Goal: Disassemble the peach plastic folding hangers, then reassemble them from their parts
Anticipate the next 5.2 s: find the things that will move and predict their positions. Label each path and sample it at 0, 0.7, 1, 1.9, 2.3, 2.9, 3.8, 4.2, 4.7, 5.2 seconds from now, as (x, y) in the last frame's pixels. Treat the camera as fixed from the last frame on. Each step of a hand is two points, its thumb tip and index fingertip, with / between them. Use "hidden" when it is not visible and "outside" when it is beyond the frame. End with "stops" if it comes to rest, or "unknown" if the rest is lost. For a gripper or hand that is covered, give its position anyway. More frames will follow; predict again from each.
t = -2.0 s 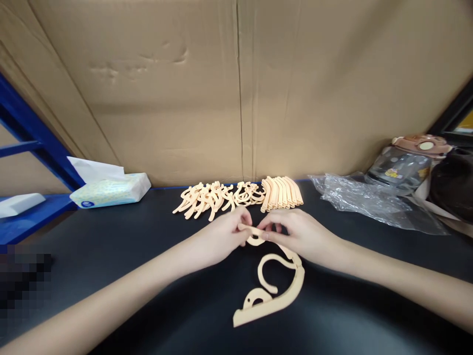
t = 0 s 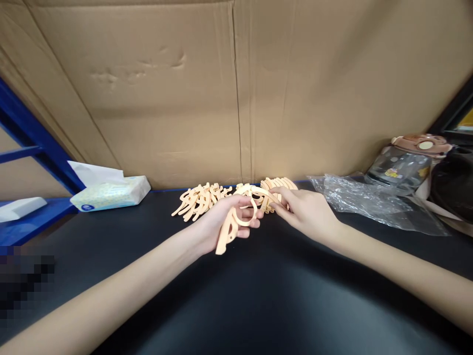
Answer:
peach plastic folding hanger: (240, 209) (243, 212) (240, 221) (249, 177) (254, 184) (248, 196) (213, 191) (191, 197) hidden hidden
long peach hanger arm: hidden (293, 187) (282, 185) hidden hidden hidden hidden hidden hidden hidden
long peach hanger arm: hidden hidden hidden hidden (332, 219) (281, 163) (298, 176) (293, 191) (289, 191) hidden
left hand: (253, 201)/(258, 207) (255, 222)/(253, 222) (262, 201)/(256, 217) (243, 176)/(240, 188) (252, 185)/(248, 197) (258, 170)/(261, 190) (230, 176)/(228, 189) (202, 182)/(198, 182) (259, 261)/(264, 250) (249, 257)/(253, 237)
right hand: (275, 202)/(273, 194) (287, 181)/(286, 184) (277, 182)/(276, 178) (264, 172)/(262, 174) (268, 184)/(271, 193) (289, 153)/(295, 149) (280, 166)/(275, 178) (289, 183)/(283, 181) (290, 194)/(280, 194) (279, 213)/(266, 206)

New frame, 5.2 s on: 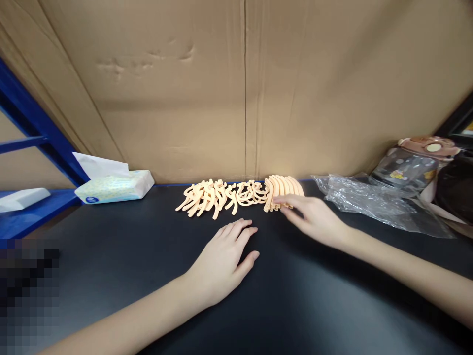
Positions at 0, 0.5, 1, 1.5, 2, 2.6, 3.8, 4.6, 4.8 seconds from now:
notched peach hanger end piece: hidden hidden hidden hidden hidden hidden (207, 201) (213, 182) (224, 185)
left hand: (255, 253)/(259, 233) (254, 256)/(258, 233) (251, 246)/(259, 234) (252, 245)/(259, 234) (251, 246)/(259, 235) (235, 222)/(236, 222) (218, 199)/(212, 207) (209, 189)/(206, 194) (217, 196)/(213, 201)
right hand: (285, 211)/(272, 203) (273, 252)/(263, 225) (279, 245)/(265, 229) (279, 246)/(265, 229) unknown

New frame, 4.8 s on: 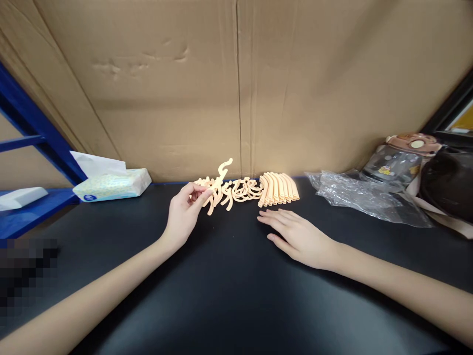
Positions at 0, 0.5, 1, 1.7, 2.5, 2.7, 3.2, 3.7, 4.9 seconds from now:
notched peach hanger end piece: (217, 180) (251, 217) (255, 231) (251, 244) (252, 248) stops
notched peach hanger end piece: hidden hidden hidden (201, 197) (204, 182) (226, 200) (255, 227) (253, 247) (253, 244)
left hand: (211, 191)/(208, 196) (231, 229)/(227, 231) (236, 239)/(235, 241) (206, 205)/(201, 207) (199, 193)/(198, 199) (219, 211)/(217, 217) (236, 237)/(235, 241) (237, 263)/(242, 264) (231, 259)/(245, 253)
right hand: (272, 235)/(258, 220) (275, 220)/(270, 201) (272, 224)/(266, 223) (269, 235)/(266, 232) (271, 230)/(264, 221) (275, 222)/(269, 206) (275, 219)/(266, 208) (271, 233)/(266, 231) (268, 242)/(266, 236)

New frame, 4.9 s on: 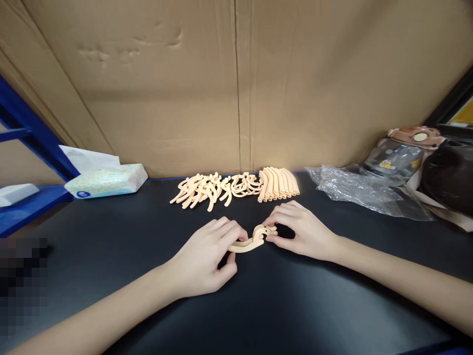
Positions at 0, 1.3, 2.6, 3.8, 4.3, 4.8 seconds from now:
notched peach hanger end piece: (253, 245) (248, 256) stops
notched peach hanger end piece: (253, 240) (248, 250) stops
peach hanger hook: hidden hidden (253, 209) (238, 228) stops
left hand: (230, 255)/(245, 248) (224, 214)/(229, 213) (252, 213)/(252, 214) (239, 236)/(244, 236) (239, 236)/(243, 233) (234, 225)/(235, 225)
right hand: (269, 237)/(266, 231) (267, 241)/(265, 237) (271, 235)/(269, 239) stops

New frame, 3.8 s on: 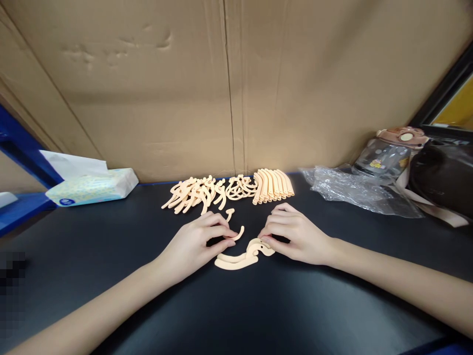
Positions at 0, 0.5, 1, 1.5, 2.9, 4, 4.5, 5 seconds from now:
peach hanger hook: (232, 233) (231, 234) (229, 236) (227, 238) stops
left hand: (233, 241)/(238, 240) (233, 241)/(238, 238) (228, 229)/(230, 230) (227, 228)/(226, 231) (225, 228)/(227, 232) stops
right hand: (264, 238)/(263, 243) (264, 239)/(263, 245) (264, 239)/(263, 244) (267, 223)/(264, 226) (273, 176)/(285, 173) (281, 175)/(282, 169) stops

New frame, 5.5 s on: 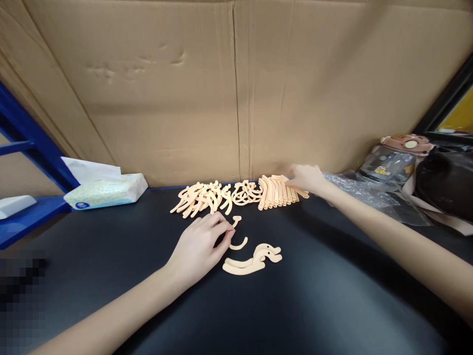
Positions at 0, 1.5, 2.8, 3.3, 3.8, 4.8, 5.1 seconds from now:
peach hanger hook: (233, 244) (232, 244) (234, 244) (229, 237) (228, 238) (252, 282) (253, 283)
pair of long peach hanger arms: (297, 188) (272, 201) (278, 225) stops
left hand: (231, 231)/(233, 235) (230, 233)/(232, 235) (233, 233)/(235, 234) (240, 243)/(243, 225) (243, 250)/(241, 225) (271, 319)/(264, 255) (271, 329)/(271, 249)
right hand: (289, 182)/(290, 175) (282, 204)/(274, 199) (283, 227)/(280, 225) (291, 207)/(287, 216) (288, 213)/(286, 220) (276, 257)/(265, 253) (276, 257)/(275, 255)

